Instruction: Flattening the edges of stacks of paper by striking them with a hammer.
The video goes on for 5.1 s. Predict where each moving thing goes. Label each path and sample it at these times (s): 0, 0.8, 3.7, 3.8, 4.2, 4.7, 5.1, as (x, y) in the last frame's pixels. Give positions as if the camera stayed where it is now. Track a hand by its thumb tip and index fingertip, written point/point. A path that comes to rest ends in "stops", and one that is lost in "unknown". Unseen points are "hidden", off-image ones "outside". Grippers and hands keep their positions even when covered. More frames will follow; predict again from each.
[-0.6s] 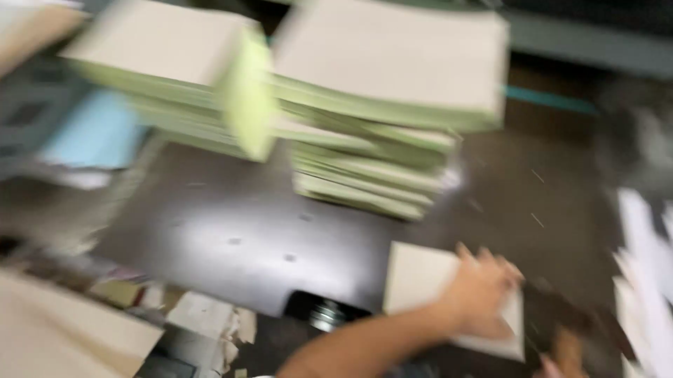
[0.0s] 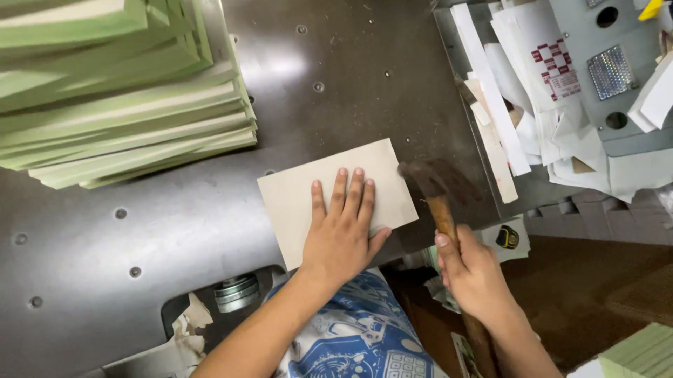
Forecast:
claw hammer with wooden handle: (450, 242) (483, 264) hidden (424, 196) (478, 231) (439, 233) (435, 229)
green paper pad with beige cover: (336, 203) (335, 198) outside outside hidden hidden hidden
green paper pad with beige cover: hidden hidden (279, 203) (295, 212) (337, 198) stops
left hand: (388, 232)/(367, 182) (384, 225)/(364, 178) (305, 263)/(297, 259) (325, 280)/(319, 276) (379, 232)/(365, 193) (383, 225)/(368, 186) (381, 223)/(366, 183)
right hand: (438, 241)/(439, 250) (468, 265)/(464, 268) unknown

